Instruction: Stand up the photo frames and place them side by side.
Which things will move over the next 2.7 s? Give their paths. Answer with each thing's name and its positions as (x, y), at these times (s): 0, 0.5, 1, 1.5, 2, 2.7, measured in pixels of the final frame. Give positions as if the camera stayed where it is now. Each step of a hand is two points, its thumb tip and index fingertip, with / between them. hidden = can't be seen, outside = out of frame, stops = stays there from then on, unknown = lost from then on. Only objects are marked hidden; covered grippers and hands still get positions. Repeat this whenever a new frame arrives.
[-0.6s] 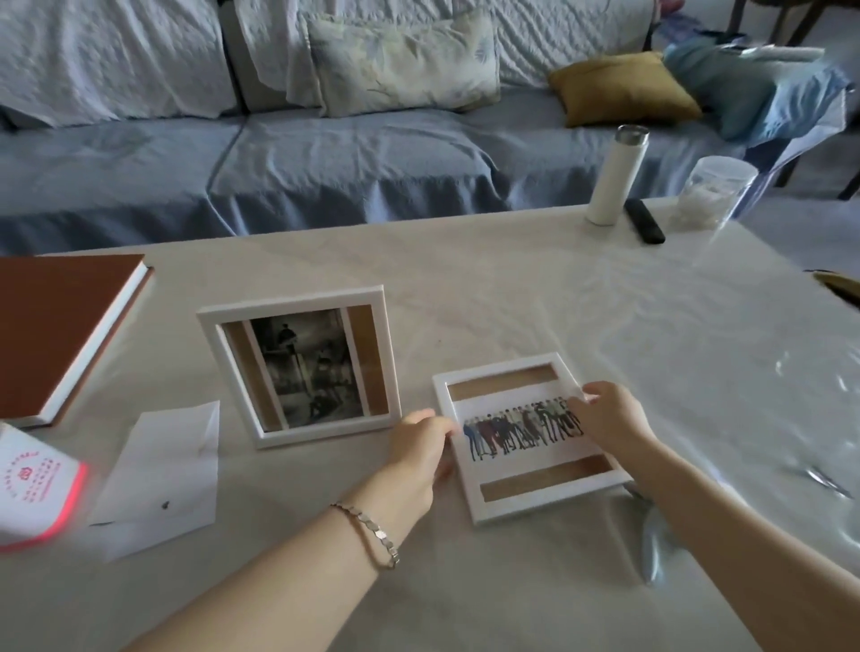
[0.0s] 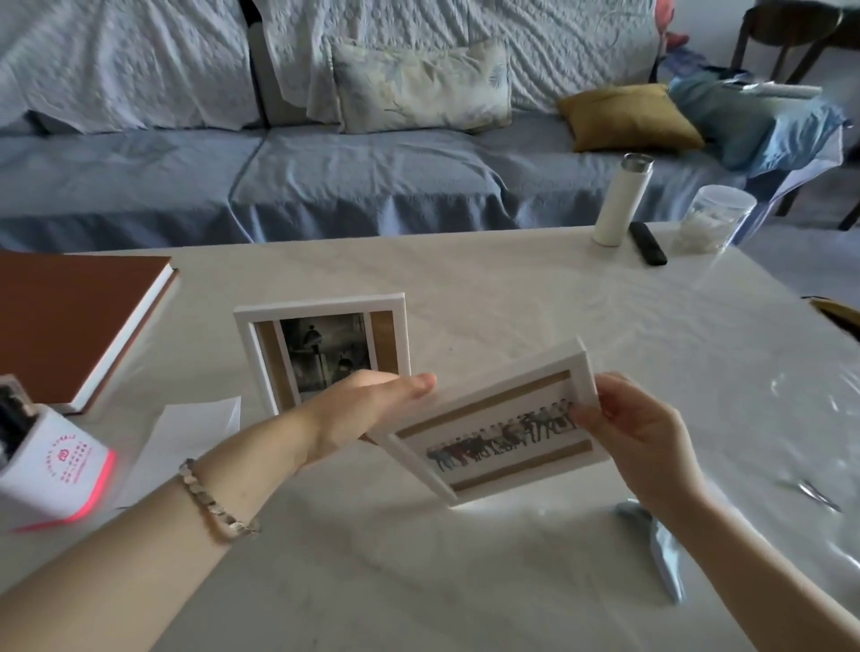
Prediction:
white frame with group photo: (494, 430) (452, 476) (468, 466) (515, 445) (506, 360) (491, 355)
left hand: (442, 367)/(454, 414) (437, 459)/(447, 447) (416, 413)/(427, 381) (495, 358)/(504, 351) (359, 302)/(350, 279) (355, 294)/(360, 283)
right hand: (561, 404)/(561, 394) (519, 460)/(517, 441) (550, 466)/(541, 454) (556, 451)/(554, 429) (544, 334)/(544, 331) (523, 330)/(518, 325)

